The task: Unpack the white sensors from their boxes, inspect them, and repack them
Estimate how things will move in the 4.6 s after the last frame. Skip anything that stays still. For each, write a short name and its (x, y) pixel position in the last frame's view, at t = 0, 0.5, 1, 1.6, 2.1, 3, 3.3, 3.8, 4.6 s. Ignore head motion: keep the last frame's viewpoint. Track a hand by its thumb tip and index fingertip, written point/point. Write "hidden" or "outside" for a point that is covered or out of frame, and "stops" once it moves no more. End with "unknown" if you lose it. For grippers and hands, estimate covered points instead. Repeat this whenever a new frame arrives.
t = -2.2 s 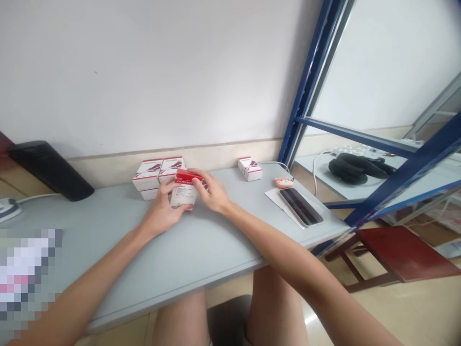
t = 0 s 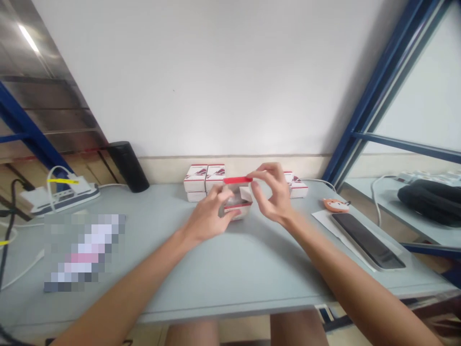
red and white cardboard sensor box: (236, 199) (228, 196) (236, 201) (252, 199) stops
white motion sensor: hidden hidden hidden (290, 163) (245, 188) (239, 222) (235, 216) (237, 209) (236, 207)
clear plastic bag: hidden hidden hidden (287, 163) (251, 184) (271, 180) (244, 188) (245, 188) (258, 188)
left hand: (235, 210)/(234, 197) (234, 206)/(228, 197) (232, 210)/(239, 191) (236, 209)/(241, 199) (236, 198)/(235, 188) (245, 211)/(250, 206) (240, 207)/(244, 201) (232, 205)/(242, 193) (232, 201)/(245, 198)
right hand: (252, 184)/(247, 177) (247, 189)/(243, 186) (249, 192)/(245, 191) (304, 165)/(301, 168) (262, 171)/(263, 177) (283, 166)/(284, 170) (261, 176)/(264, 171) (250, 186)/(245, 191) (261, 175)/(261, 183)

